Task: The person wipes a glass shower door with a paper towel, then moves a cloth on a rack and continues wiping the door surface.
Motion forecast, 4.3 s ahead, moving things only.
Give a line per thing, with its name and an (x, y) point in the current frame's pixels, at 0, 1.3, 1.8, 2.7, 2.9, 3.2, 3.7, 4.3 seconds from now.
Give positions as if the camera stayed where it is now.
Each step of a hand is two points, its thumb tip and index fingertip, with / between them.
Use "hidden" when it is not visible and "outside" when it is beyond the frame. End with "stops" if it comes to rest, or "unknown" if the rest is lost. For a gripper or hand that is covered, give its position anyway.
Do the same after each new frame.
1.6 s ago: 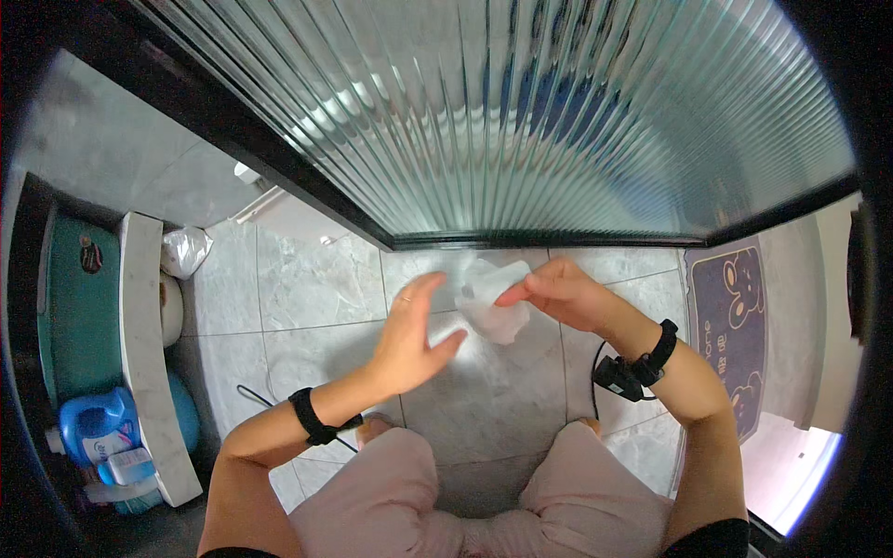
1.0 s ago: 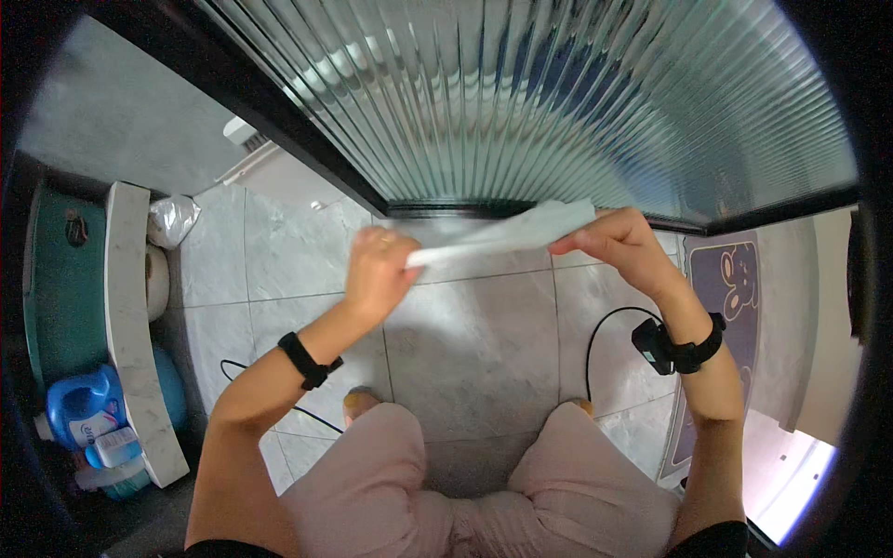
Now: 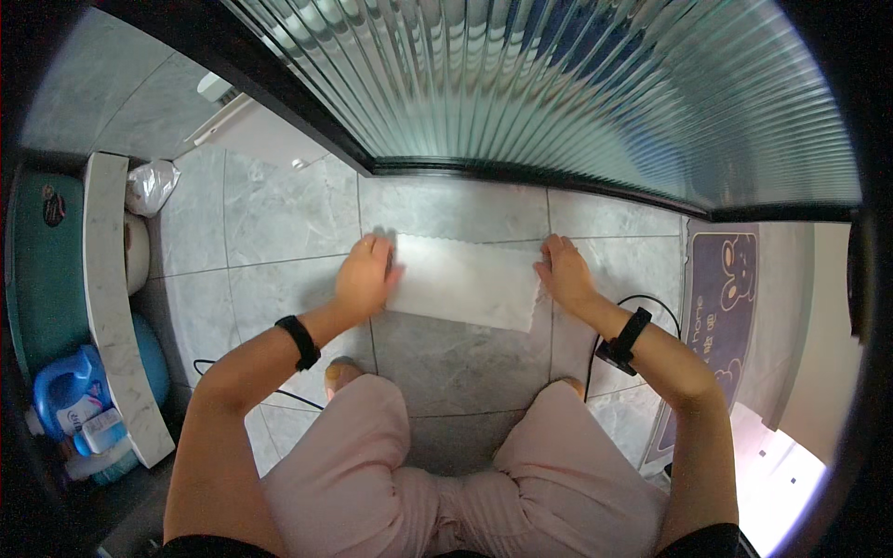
white paper towel: (465, 282) (463, 287) (462, 288) (462, 306) (478, 181) (485, 225) (469, 310) (469, 296)
left hand: (396, 269)/(389, 250) (416, 248)/(425, 232) (405, 248)/(403, 242) (370, 268)/(371, 260) (317, 172)/(318, 162) (348, 244)/(350, 242) (387, 341)/(385, 339) (407, 253)/(404, 252)
right hand: (540, 264)/(546, 254) (526, 330)/(527, 322) (530, 328)/(529, 323) (561, 314)/(563, 305) (646, 240)/(659, 235) (604, 302)/(608, 294) (534, 368)/(535, 361) (545, 296)/(553, 293)

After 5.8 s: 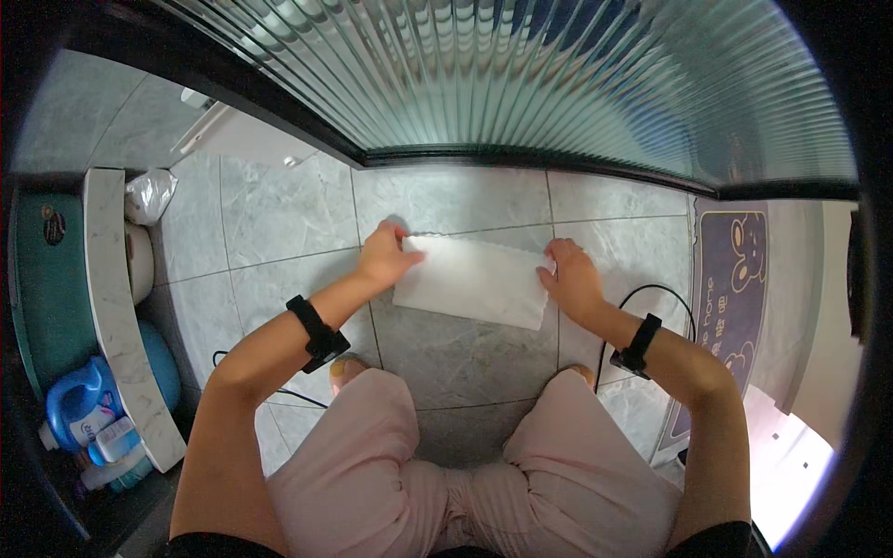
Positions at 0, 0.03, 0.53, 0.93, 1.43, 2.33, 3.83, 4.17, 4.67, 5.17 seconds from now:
white paper towel: (470, 282) (470, 282) (513, 269) (507, 286) (509, 288) (512, 285) stops
left hand: (420, 253)/(402, 237) (420, 254)/(402, 237) (485, 282)/(481, 249) (464, 274)/(460, 250) (463, 290)/(458, 268) (493, 271)/(474, 257) (484, 324)/(480, 292) (479, 305)/(484, 289) (472, 315)/(475, 301) (480, 313)/(476, 295)
right hand: (544, 268)/(551, 258) (540, 270)/(547, 260) (476, 287)/(484, 275) (530, 286)/(537, 281) (536, 293)/(545, 282) (531, 306)/(528, 290) (530, 305)/(527, 290) (528, 306)/(526, 290) (522, 331)/(525, 318) (526, 339)/(526, 326)

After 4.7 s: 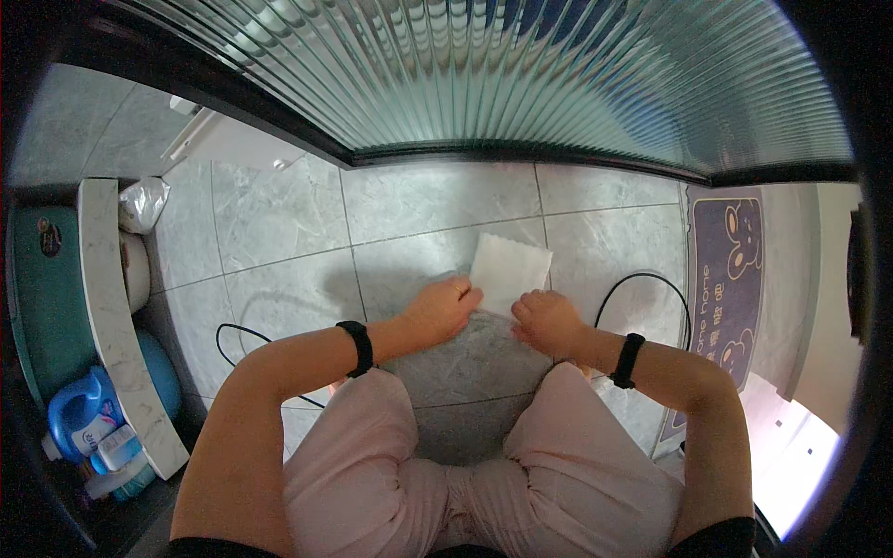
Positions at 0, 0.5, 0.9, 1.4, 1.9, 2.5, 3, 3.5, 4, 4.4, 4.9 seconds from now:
white paper towel: (508, 275) (510, 275) (502, 280) (478, 304) (287, 158) hidden hidden hidden hidden hidden hidden
left hand: (468, 311)/(471, 296) (476, 308)/(472, 290) (480, 270)/(464, 276) (478, 248)/(498, 277) (263, 158)/(281, 135) unknown
right hand: (519, 324)/(521, 312) (523, 332)/(523, 320) (523, 319)/(523, 307) (518, 344)/(516, 331) (558, 289)/(556, 272) (760, 213)/(760, 199) (756, 142)/(745, 124) (763, 270)/(750, 254) unknown

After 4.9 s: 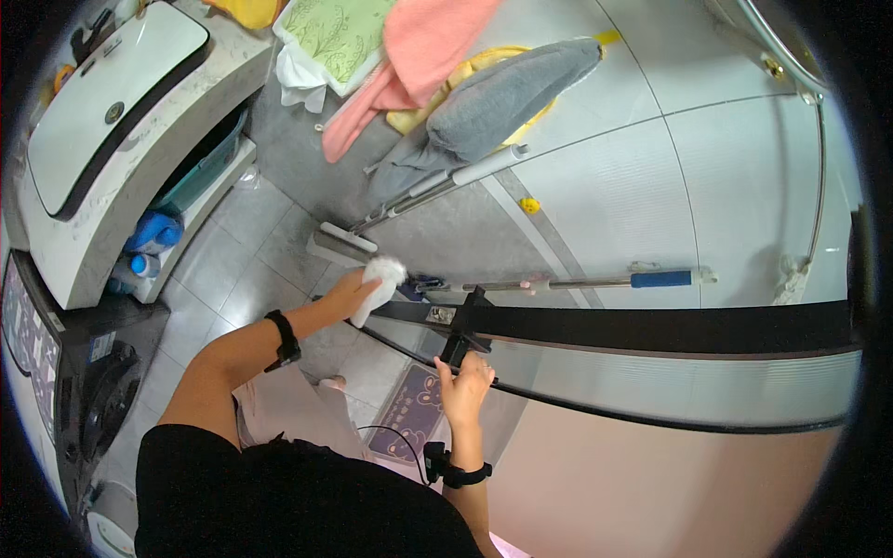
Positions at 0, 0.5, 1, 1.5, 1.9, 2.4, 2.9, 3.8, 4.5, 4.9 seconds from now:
white paper towel: (380, 283) (535, 367) (467, 367) (744, 399) (741, 386) hidden (711, 550) outside outside outside
black-framed ribbed glass door: (628, 363) (626, 379) (614, 385) (707, 382) (723, 358) (704, 362) (710, 469) (581, 525) (593, 524) (619, 510)
left hand: (391, 293)/(396, 284) (519, 384)/(529, 332) (457, 383)/(470, 342) (693, 431)/(762, 343) (685, 423)/(758, 349) unknown
right hand: (437, 360)/(458, 362) (429, 387)/(442, 373) (431, 401)/(447, 391) (422, 385)/(439, 379) (424, 381)/(438, 382) (413, 387)/(429, 383) (393, 428)/(413, 431) outside outside outside

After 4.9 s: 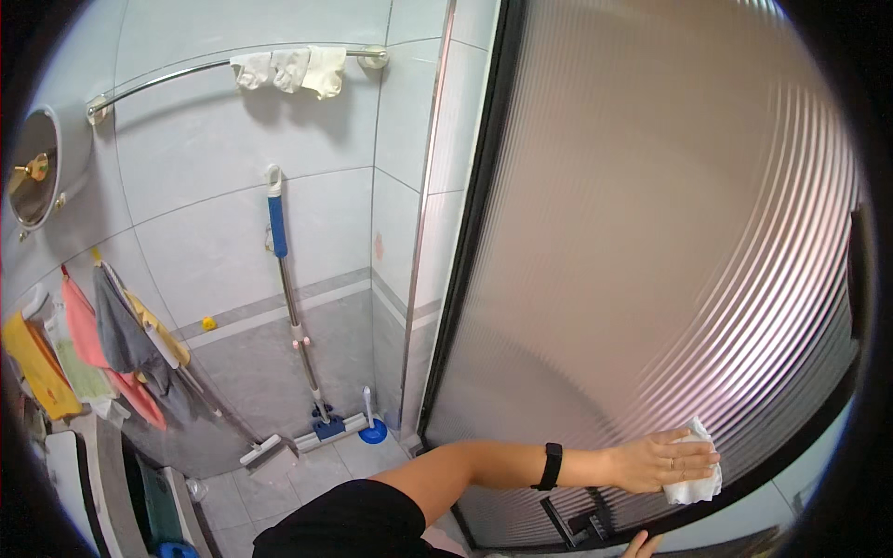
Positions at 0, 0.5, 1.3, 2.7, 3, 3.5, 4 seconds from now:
white paper towel: (694, 463) (556, 307) (719, 421) (344, 408) (391, 368) (485, 464) outside
black-framed ribbed glass door: (642, 279) (620, 302) (584, 338) (609, 382) stops
left hand: (676, 475)/(708, 468) (561, 332)/(544, 310) (712, 447)/(736, 428) (334, 405)/(341, 410) (385, 360)/(394, 361) (485, 450)/(489, 451) outside

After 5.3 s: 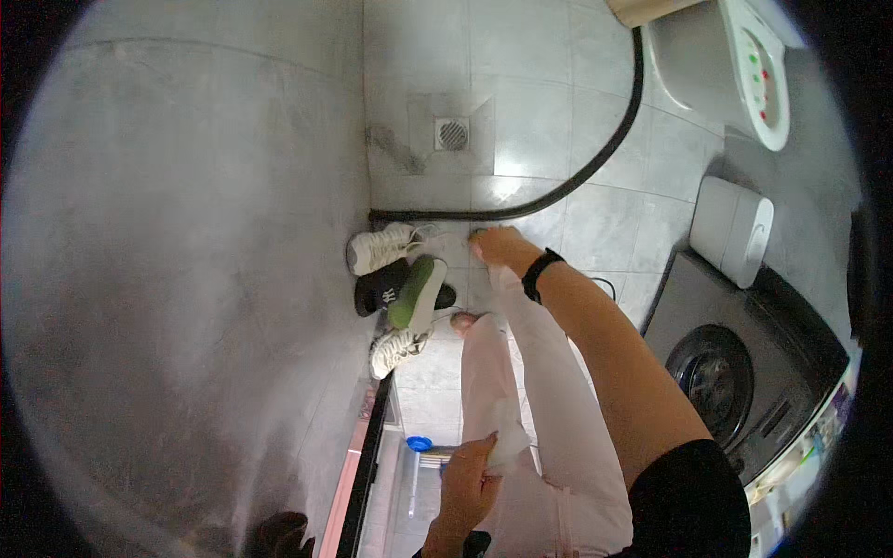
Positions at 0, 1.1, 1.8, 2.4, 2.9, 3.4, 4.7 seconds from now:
white paper towel: (505, 434) (518, 376) (487, 449) outside outside outside outside
grey cloth: (395, 149) (392, 153) (472, 459) outside outside outside outside
left hand: (495, 466)/(487, 433) (513, 407)/(509, 380) (501, 470)/(497, 452) outside outside outside outside
right hand: (480, 251)/(483, 250) (419, 186)/(414, 167) (499, 462)/(490, 459) outside outside outside outside

